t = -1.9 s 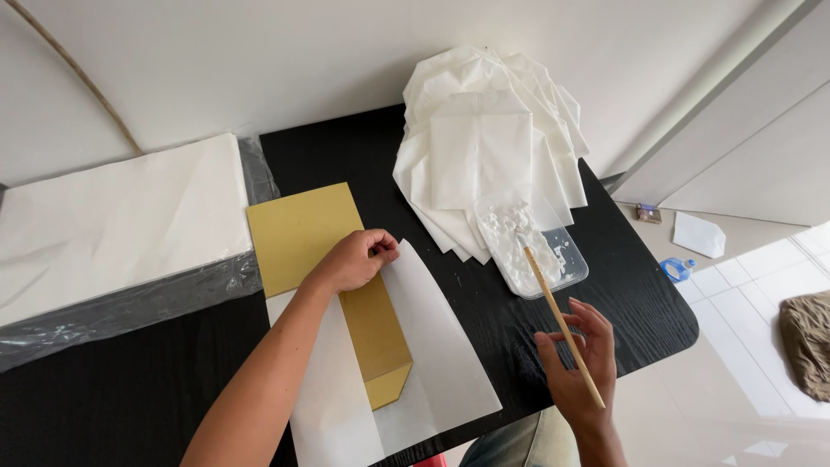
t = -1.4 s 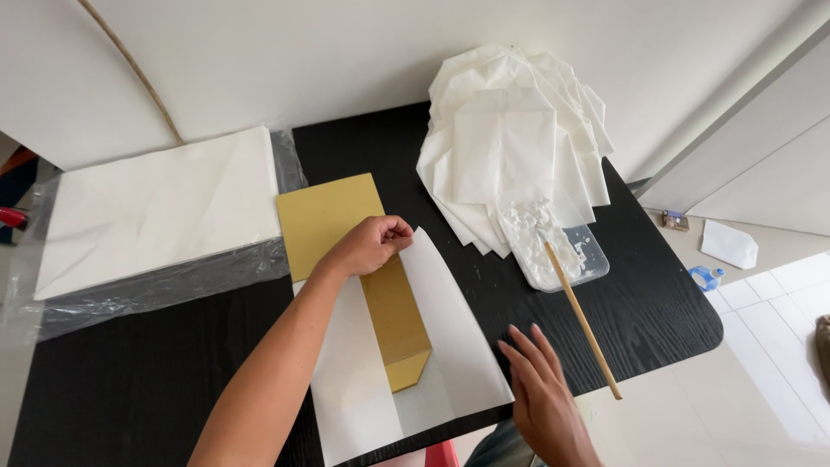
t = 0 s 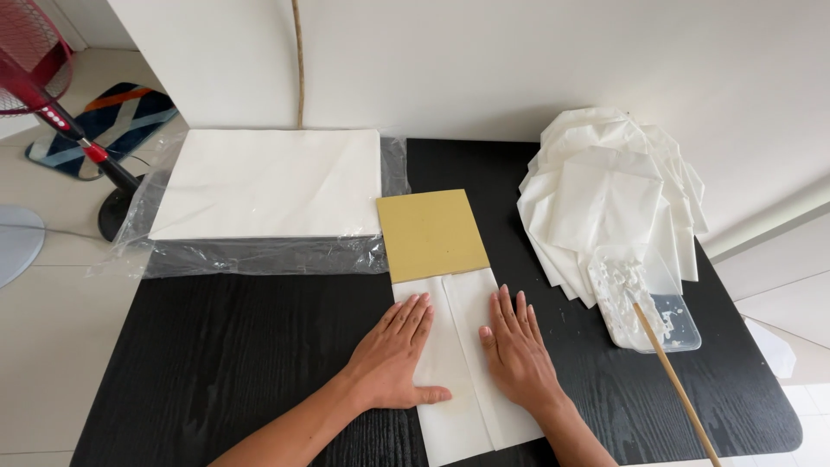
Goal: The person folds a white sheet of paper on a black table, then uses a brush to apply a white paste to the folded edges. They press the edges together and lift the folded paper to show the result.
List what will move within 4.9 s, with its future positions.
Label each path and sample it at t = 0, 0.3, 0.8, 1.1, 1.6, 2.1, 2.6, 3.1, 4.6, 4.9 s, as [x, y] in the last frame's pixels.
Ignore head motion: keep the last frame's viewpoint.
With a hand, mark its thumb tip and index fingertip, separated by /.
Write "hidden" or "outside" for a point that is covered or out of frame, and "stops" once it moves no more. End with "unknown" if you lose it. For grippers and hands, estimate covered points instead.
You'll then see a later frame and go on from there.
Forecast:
white paper sheet: [464, 363] [458, 364] [459, 371] [461, 368] [463, 372] [460, 384] [455, 382] [451, 382] [470, 356] [470, 353]
yellow cardboard template: [433, 239] [433, 239] [433, 239] [433, 239] [433, 239] [443, 251] [441, 251] [442, 254] [470, 246] [478, 249]
left hand: [450, 393]/[433, 306] [450, 394]/[432, 308] [423, 354]/[429, 308] [425, 352]/[428, 306] [424, 364]/[432, 323] [441, 433]/[447, 389] [448, 407]/[432, 356] [442, 403]/[429, 353] [476, 437]/[456, 348] [462, 403]/[453, 339]
right hand: [483, 330]/[494, 293] [440, 328]/[451, 287] [450, 312]/[458, 278] [435, 371]/[448, 321] [449, 464]/[469, 396] outside/[486, 409] [445, 357]/[451, 312] [454, 433]/[456, 376] [471, 449]/[508, 375] [472, 460]/[509, 391]

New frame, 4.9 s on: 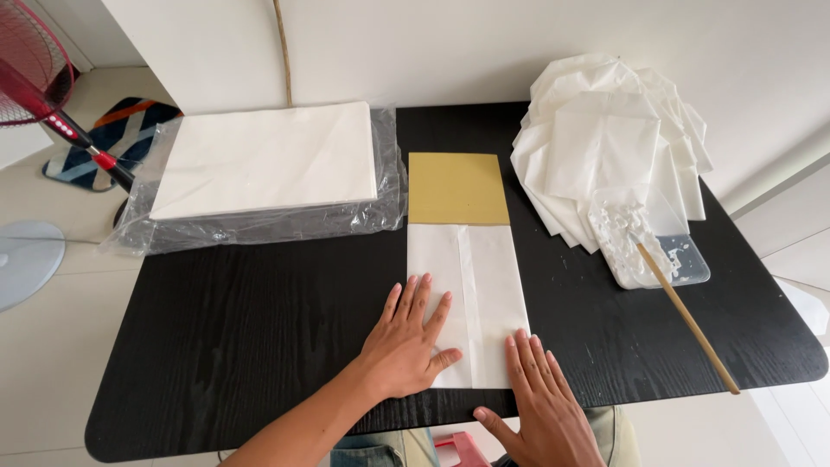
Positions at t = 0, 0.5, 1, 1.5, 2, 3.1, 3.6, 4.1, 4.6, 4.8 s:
white paper sheet: [467, 304] [474, 306] [472, 309] [470, 305] [466, 296] [461, 281] [464, 278] [463, 266] stops
yellow cardboard template: [456, 189] [456, 189] [456, 189] [456, 189] [456, 189] [454, 179] [461, 178] [461, 170] [466, 164] [466, 164]
left hand: [462, 351]/[449, 292] [475, 409]/[450, 290] [474, 394]/[464, 328] [471, 376]/[460, 335] [457, 351]/[451, 317] [454, 278]/[455, 279] [455, 261]/[448, 255] [449, 240]/[436, 236] [446, 314]/[442, 278] [462, 317]/[447, 270]
right hand: [476, 409]/[509, 337] [475, 455]/[509, 380] [491, 396]/[498, 341] [500, 372]/[500, 321] [498, 345]/[491, 310] [511, 286]/[494, 280] [487, 267]/[491, 282] [488, 253]/[493, 266] stops

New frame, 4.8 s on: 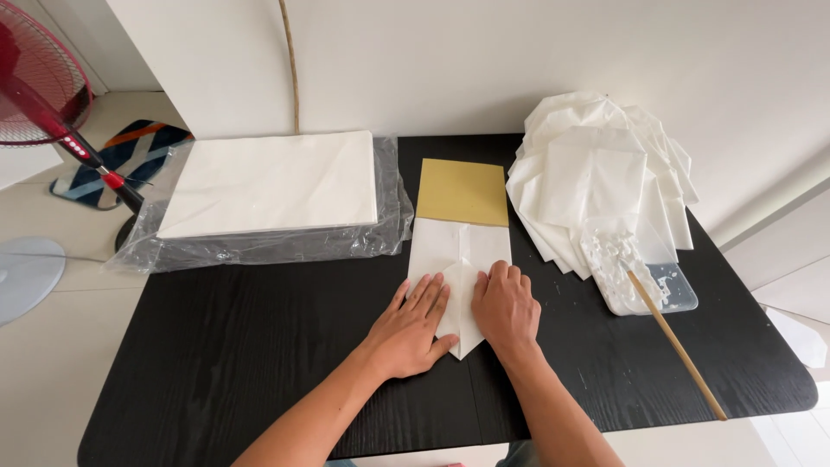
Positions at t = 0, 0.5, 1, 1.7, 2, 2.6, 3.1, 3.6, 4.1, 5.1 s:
white paper sheet: [460, 285] [458, 284] [459, 277] [461, 277] [459, 278] [457, 278] [458, 276] [459, 276] [459, 277] [459, 267]
left hand: [460, 337]/[446, 291] [466, 350]/[449, 288] [453, 315]/[454, 283] [451, 312]/[457, 296] [458, 318]/[457, 280] [470, 349]/[461, 282] [467, 293]/[460, 255] [463, 288]/[458, 253] [456, 290]/[456, 252] [449, 267]/[447, 246]
right hand: [483, 278]/[493, 287] [474, 275]/[491, 283] [470, 274]/[491, 283] [477, 278]/[492, 283] [472, 280]/[485, 273] [467, 285]/[467, 261] [469, 286]/[468, 258] [465, 285]/[463, 254] [466, 281]/[463, 253] [469, 272]/[483, 255]

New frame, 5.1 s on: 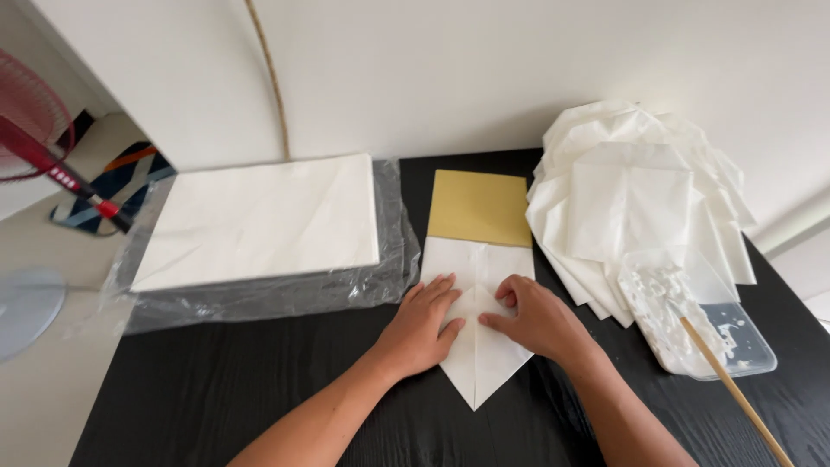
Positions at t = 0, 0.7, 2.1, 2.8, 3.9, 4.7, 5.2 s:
white paper sheet: [475, 318] [477, 320] [478, 322] [477, 324] [477, 326] [479, 328] [476, 335]
yellow cardboard template: [480, 208] [480, 208] [480, 208] [480, 208] [480, 208] [480, 208] [473, 227]
left hand: [462, 321]/[460, 292] [470, 314]/[466, 294] [456, 321]/[462, 319] [477, 330]/[470, 305] [481, 413]/[466, 336] [475, 418]/[480, 372] outside/[474, 363]
right hand: [486, 325]/[502, 302] [481, 323]/[496, 303] [503, 337]/[502, 327] [478, 346]/[495, 331] [480, 352]/[498, 336] [500, 417]/[497, 385] outside/[475, 377]

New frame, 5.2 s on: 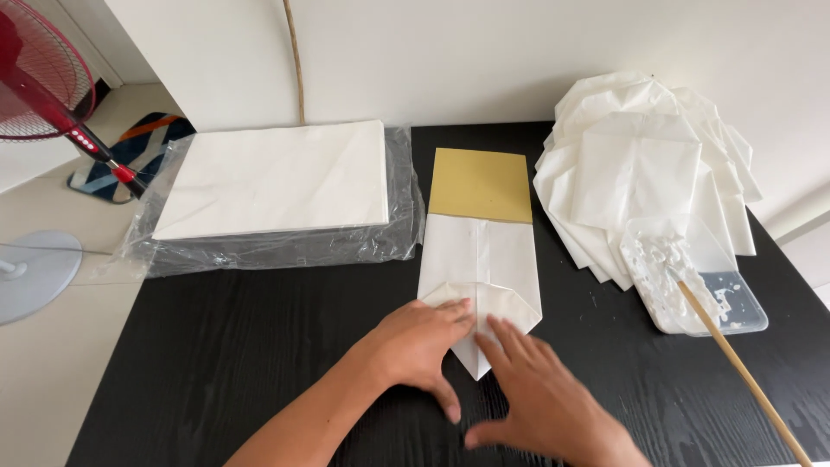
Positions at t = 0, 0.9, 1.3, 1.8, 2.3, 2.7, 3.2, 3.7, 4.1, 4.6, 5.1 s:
white paper sheet: [479, 292] [493, 382] [489, 376] stops
yellow cardboard template: [480, 185] [488, 254] [487, 247] stops
left hand: [454, 423]/[475, 318] outside [481, 466]/[483, 465] [491, 464]/[495, 460] [490, 425]/[489, 406] [472, 449]/[462, 437] [475, 465]/[458, 437] [485, 419]/[454, 423] [476, 441]/[455, 430] outside/[456, 434] [481, 403]/[482, 362]
right hand: [464, 446]/[475, 331] outside/[512, 466] outside/[513, 457] [500, 465]/[499, 454] [506, 439]/[509, 433] [506, 433]/[517, 439] [507, 440]/[520, 451] [501, 424]/[527, 442] [513, 442]/[535, 442] [535, 460]/[553, 466] [695, 461]/[790, 465]

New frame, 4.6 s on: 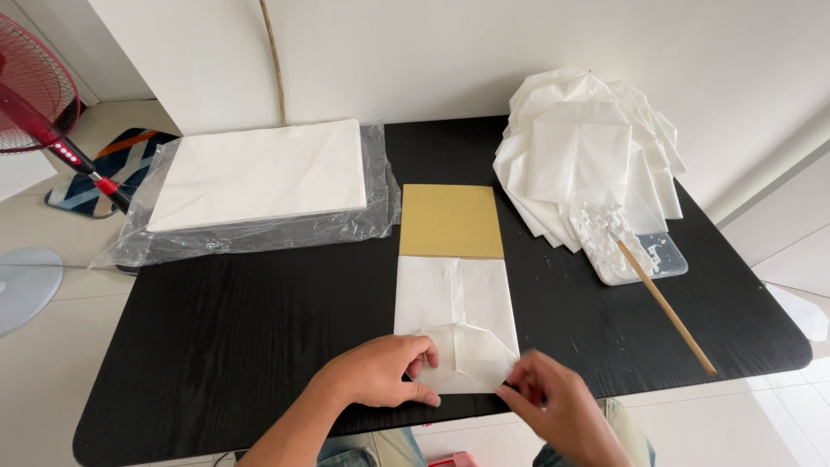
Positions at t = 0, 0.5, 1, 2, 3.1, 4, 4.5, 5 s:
white paper sheet: [455, 324] [455, 321] [454, 320] [454, 317] [454, 310] [463, 302] [467, 268] [466, 266]
wooden-handled brush: [663, 302] [666, 304] [688, 312] [716, 327] hidden [609, 320] [575, 216] [560, 232]
left hand: [437, 405]/[431, 371] [452, 344]/[453, 314] [457, 332]/[452, 322] [456, 322]/[430, 323] [423, 327]/[455, 295] [436, 317]/[448, 279] [441, 283]/[438, 256] [447, 289]/[440, 252]
right hand: [500, 391]/[515, 394] [630, 377]/[699, 368] [722, 343]/[719, 339] [821, 385]/[779, 374] unknown

